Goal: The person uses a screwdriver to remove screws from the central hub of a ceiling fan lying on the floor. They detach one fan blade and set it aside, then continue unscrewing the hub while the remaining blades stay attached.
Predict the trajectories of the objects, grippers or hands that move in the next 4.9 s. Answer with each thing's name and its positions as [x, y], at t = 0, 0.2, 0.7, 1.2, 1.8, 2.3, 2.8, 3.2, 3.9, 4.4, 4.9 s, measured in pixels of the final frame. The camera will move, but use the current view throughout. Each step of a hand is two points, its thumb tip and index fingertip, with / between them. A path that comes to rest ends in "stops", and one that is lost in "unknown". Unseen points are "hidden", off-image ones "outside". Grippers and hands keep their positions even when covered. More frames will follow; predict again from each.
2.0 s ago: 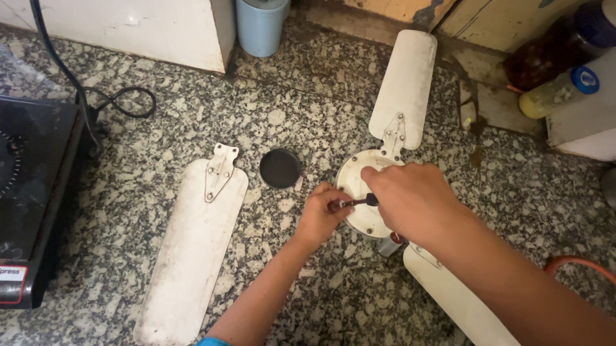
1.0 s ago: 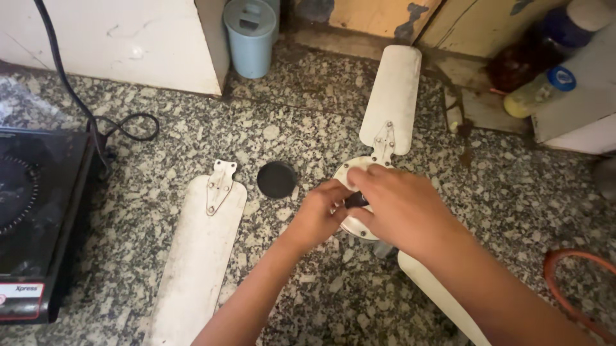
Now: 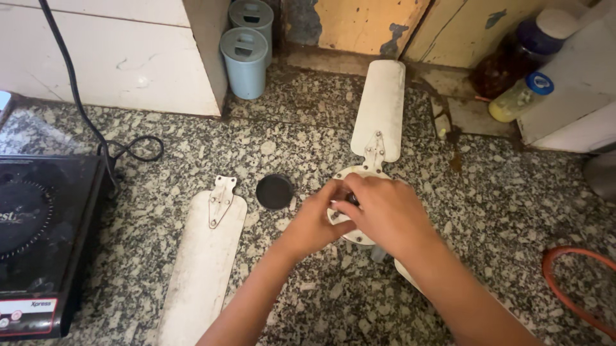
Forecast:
black-handled screwdriver: [351, 200] [350, 201] [351, 201] [354, 199] [355, 202] [357, 201] [358, 204] [377, 231] [377, 241] [383, 243] [387, 248]
left hand: [353, 224]/[348, 191] [343, 214]/[353, 190] [351, 212]/[349, 182] [354, 219]/[349, 200] [352, 213]/[348, 196] [357, 223]/[355, 197] [360, 223]/[361, 202] [343, 236]/[349, 196] [348, 233]/[334, 180] [349, 230]/[338, 177] [346, 228]/[339, 178]
right hand: [338, 208]/[351, 189] [337, 214]/[344, 186] [341, 208]/[340, 188] [346, 211]/[371, 201] [354, 208]/[345, 191] [349, 215]/[362, 198] [356, 212]/[363, 194] [387, 237]/[378, 211] [403, 253]/[390, 240] [387, 249]/[393, 252] [389, 258]/[393, 257]

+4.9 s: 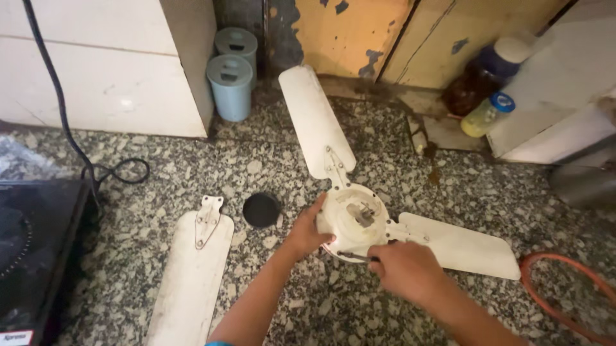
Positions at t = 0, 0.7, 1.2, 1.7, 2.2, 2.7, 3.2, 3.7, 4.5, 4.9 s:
white ceiling fan with two blades: [353, 222] [363, 229] [370, 245] [359, 233] [368, 240] [366, 246] stops
black-handled screwdriver: [370, 259] [401, 281] [426, 293] [415, 277] [377, 263] [367, 261] [364, 261] [354, 253] [353, 251] [345, 253]
left hand: [332, 241]/[323, 193] [348, 254]/[323, 208] [369, 274]/[326, 240] [280, 254]/[270, 251] [273, 256]/[269, 249] [276, 257]/[277, 251] stops
right hand: [372, 268]/[375, 267] [403, 293]/[404, 284] [428, 304]/[429, 297] [418, 289]/[416, 278] [375, 271]/[370, 260] [366, 267]/[363, 260] [361, 267]/[361, 260] [368, 266]/[370, 260] [359, 263]/[368, 251] [353, 254]/[367, 241]

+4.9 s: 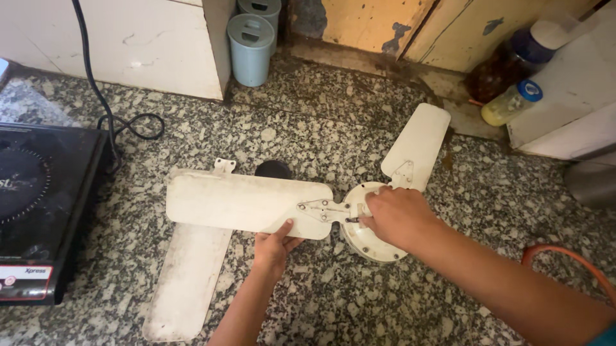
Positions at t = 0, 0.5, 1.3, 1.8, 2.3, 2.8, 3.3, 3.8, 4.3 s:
black-handled screwdriver: [358, 220] [370, 222] [374, 217] [368, 214] [360, 219] [374, 213] [361, 219] [375, 214] [364, 219]
right hand: [366, 221]/[380, 211] [374, 234]/[385, 225] [371, 226]/[380, 207] [371, 215]/[389, 213] [369, 222]/[387, 217] [375, 221]/[386, 209] [370, 217]/[395, 220] [376, 221]/[381, 204] [367, 214]/[389, 220]

